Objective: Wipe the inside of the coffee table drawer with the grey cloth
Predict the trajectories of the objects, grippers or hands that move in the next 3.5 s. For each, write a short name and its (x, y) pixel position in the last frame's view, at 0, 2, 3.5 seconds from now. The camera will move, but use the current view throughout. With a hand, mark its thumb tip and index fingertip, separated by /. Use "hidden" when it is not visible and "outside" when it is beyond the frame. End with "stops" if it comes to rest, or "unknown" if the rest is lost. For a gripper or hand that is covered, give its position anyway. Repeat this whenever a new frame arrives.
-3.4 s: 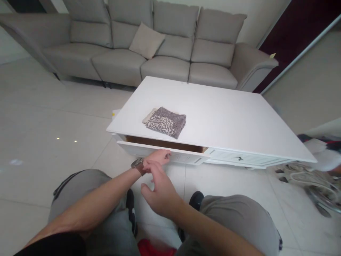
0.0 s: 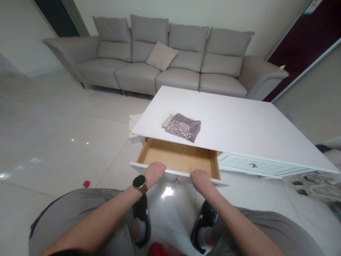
white-fronted wooden drawer: (180, 161) hidden (173, 171)
grey patterned cloth: (182, 127) (183, 127) (179, 167)
left hand: (162, 171)/(162, 173) (179, 146)/(185, 134) (184, 177)/(187, 160)

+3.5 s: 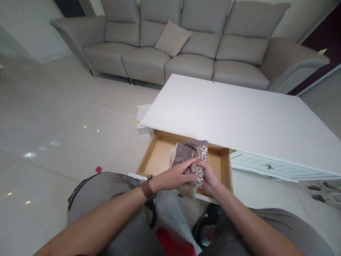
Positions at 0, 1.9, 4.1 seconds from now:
grey patterned cloth: (190, 164) (180, 149) (201, 152)
left hand: (198, 176)/(200, 157) (193, 199)/(198, 197) (186, 192)/(191, 196)
right hand: (194, 160)/(184, 162) (180, 152)/(175, 149) (199, 151)/(207, 143)

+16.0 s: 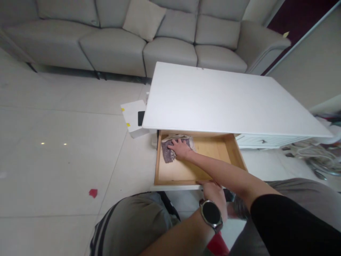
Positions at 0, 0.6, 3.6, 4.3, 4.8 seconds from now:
grey patterned cloth: (176, 147) (219, 144) (172, 147) (215, 149) (189, 159)
left hand: (215, 189)/(214, 183) (215, 187)/(215, 182) (222, 193)/(221, 186) (218, 187)/(217, 183) (219, 188)/(219, 185)
right hand: (176, 154)/(168, 148) (219, 146)/(216, 148) (167, 155)/(162, 151) (213, 157)/(207, 148) (187, 169)/(181, 161)

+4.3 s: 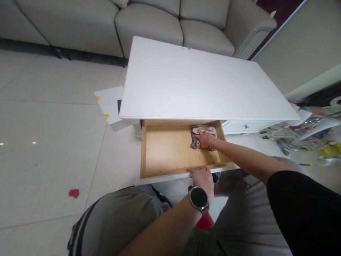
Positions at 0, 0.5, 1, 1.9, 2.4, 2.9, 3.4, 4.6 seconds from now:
grey patterned cloth: (203, 137) (178, 149) (164, 154) (208, 146) stops
right hand: (201, 145)/(195, 137) (176, 158)/(169, 151) (163, 167)/(156, 159) (212, 155)/(199, 147) stops

